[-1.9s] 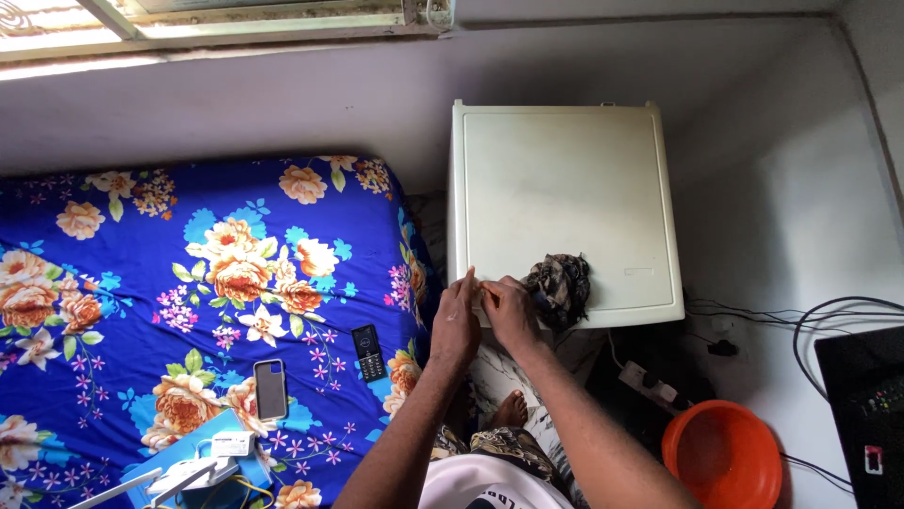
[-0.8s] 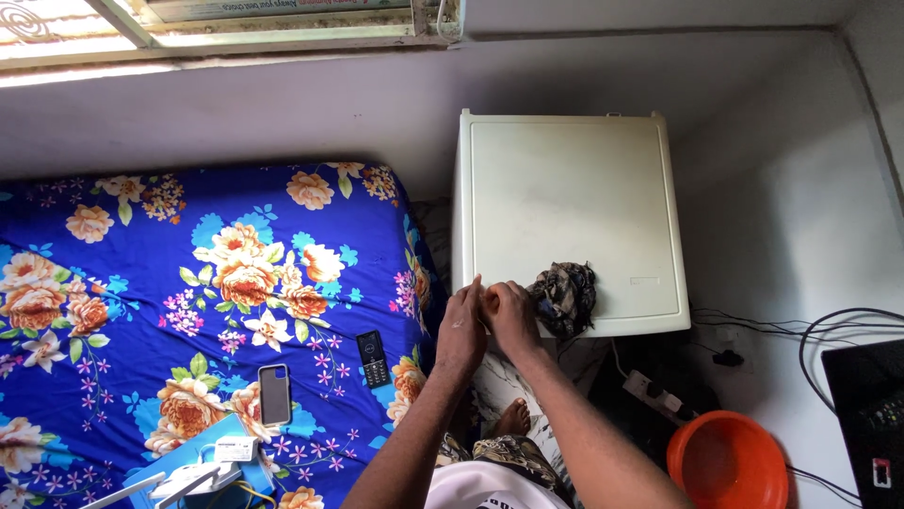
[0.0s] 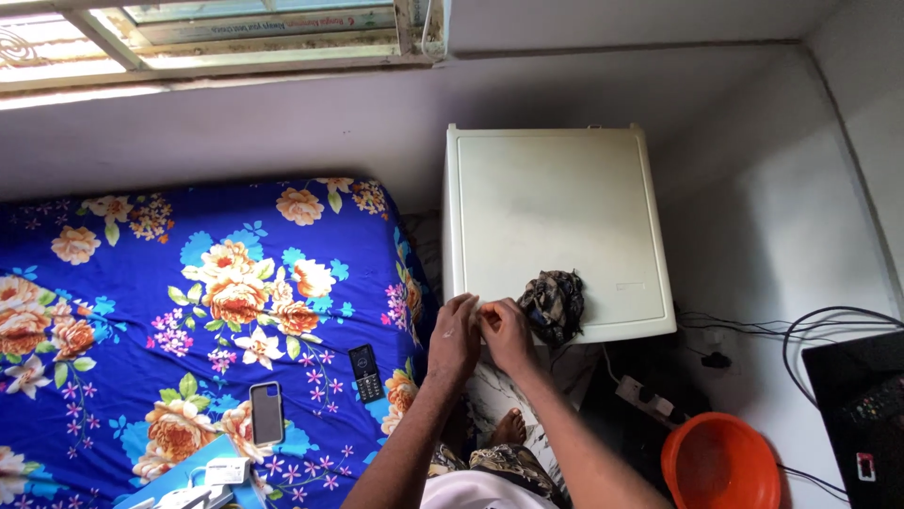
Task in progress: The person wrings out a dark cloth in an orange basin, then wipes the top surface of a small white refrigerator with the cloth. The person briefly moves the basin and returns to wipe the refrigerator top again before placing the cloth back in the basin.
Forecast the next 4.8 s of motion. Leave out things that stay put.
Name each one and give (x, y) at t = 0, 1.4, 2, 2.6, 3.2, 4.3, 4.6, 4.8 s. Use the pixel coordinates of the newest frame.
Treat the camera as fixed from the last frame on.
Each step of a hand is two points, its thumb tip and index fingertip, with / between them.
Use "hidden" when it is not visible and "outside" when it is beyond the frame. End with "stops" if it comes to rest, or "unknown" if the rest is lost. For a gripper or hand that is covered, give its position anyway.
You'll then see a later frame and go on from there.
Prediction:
small scrap of tape: (477, 307) (700, 374) outside outside outside hidden hidden hidden
left hand: (474, 319)/(473, 296) (724, 385)/(712, 367) outside outside outside unknown
right hand: (481, 318)/(484, 314) (704, 382)/(680, 379) outside outside outside unknown

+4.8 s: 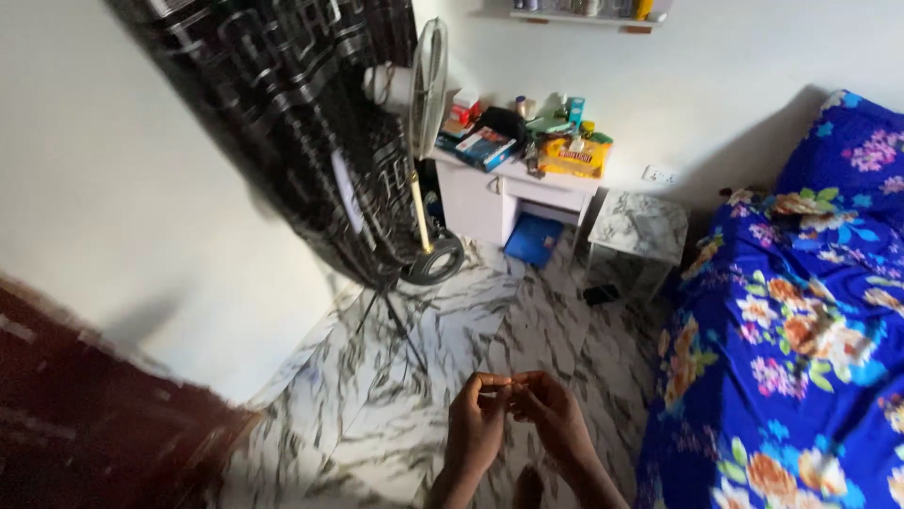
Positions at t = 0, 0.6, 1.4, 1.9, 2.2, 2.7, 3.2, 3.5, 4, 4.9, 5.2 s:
small scrap of tape: (511, 382) (535, 264) hidden hidden hidden (415, 72) (391, 41) hidden hidden hidden hidden
left hand: (506, 386)/(505, 387) (530, 264)/(526, 263) (524, 79)/(524, 75) (512, 25)/(505, 23) (457, 93)/(442, 82) (432, 65)/(415, 57) (413, 32)/(400, 38) (415, 30)/(401, 39) (418, 26)/(402, 35) (457, 74)/(442, 79) (432, 107)/(413, 113)
right hand: (521, 386)/(514, 388) (541, 265)/(536, 270) (536, 91)/(536, 102) (513, 63)/(513, 73) (448, 108)/(446, 115) (420, 66)/(418, 68) (397, 36)/(395, 39) (399, 35)/(398, 39) (411, 33)/(406, 28) (454, 100)/(445, 102) (426, 135)/(419, 136)

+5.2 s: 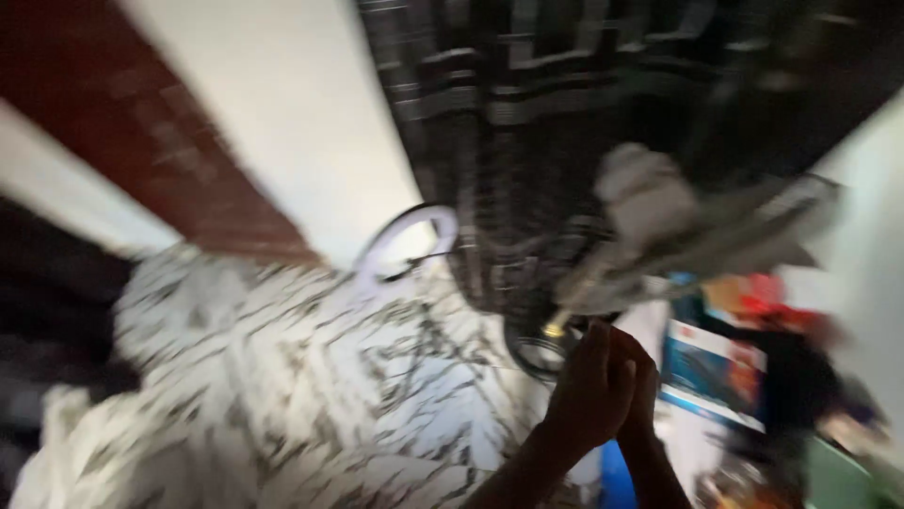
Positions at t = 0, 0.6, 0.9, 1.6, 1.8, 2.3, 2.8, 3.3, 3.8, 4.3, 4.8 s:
left hand: (629, 364)/(604, 322) (360, 375)/(330, 356) (207, 464)/(160, 452) outside outside outside unknown
right hand: (612, 349)/(607, 332) (361, 372)/(346, 345) (219, 459)/(187, 434) outside outside outside unknown

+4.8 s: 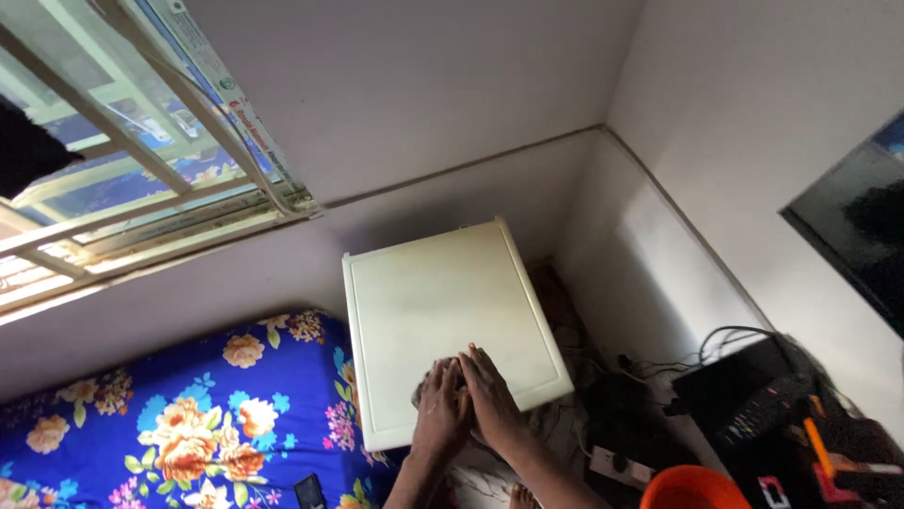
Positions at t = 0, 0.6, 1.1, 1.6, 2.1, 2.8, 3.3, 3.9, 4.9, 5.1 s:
dark patterned cloth: (441, 385) (457, 343) (457, 272) (448, 246) (457, 273) (456, 248) (476, 239) (473, 260) (477, 244) (448, 233)
left hand: (466, 388)/(450, 360) (430, 357)/(431, 333) (428, 282)/(426, 259) (425, 251)/(415, 235) (423, 250)/(412, 234) (425, 250)/(424, 243) (423, 255)/(420, 231) (414, 257)/(415, 235) (422, 259)/(409, 236) (406, 252)/(393, 235)
right hand: (474, 386)/(467, 353) (430, 356)/(443, 316) (432, 278)/(439, 248) (426, 251)/(435, 226) (437, 277)/(444, 251) (436, 250)/(443, 226) (458, 235)/(469, 214) (455, 259)/(460, 238) (460, 239)/(466, 219) (430, 229)/(439, 211)

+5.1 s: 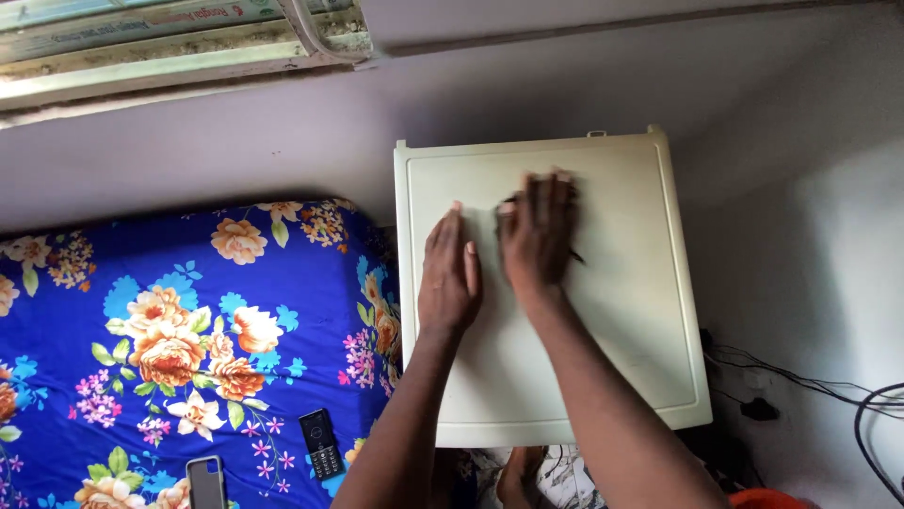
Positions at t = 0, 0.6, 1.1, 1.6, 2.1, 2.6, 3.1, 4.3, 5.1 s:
dark patterned cloth: (538, 212) (437, 158) (432, 217) (482, 374) (637, 408) (667, 437) (688, 393) (672, 407) hidden
left hand: (470, 243)/(451, 205) (446, 229)/(403, 191) (389, 207)/(385, 186) (494, 357)/(445, 309) (630, 410)/(610, 363) (658, 436)/(635, 381) (646, 422)/(645, 388) (630, 440)/(631, 410) (574, 446)/(581, 430)
right hand: (513, 202)/(535, 171) (403, 171)/(410, 127) (402, 241)/(406, 195) (441, 417)/(452, 363) (605, 422)/(635, 375) (713, 403)/(707, 364) (634, 418)/(675, 376) (640, 433)/(670, 399) (547, 466)/(580, 448)

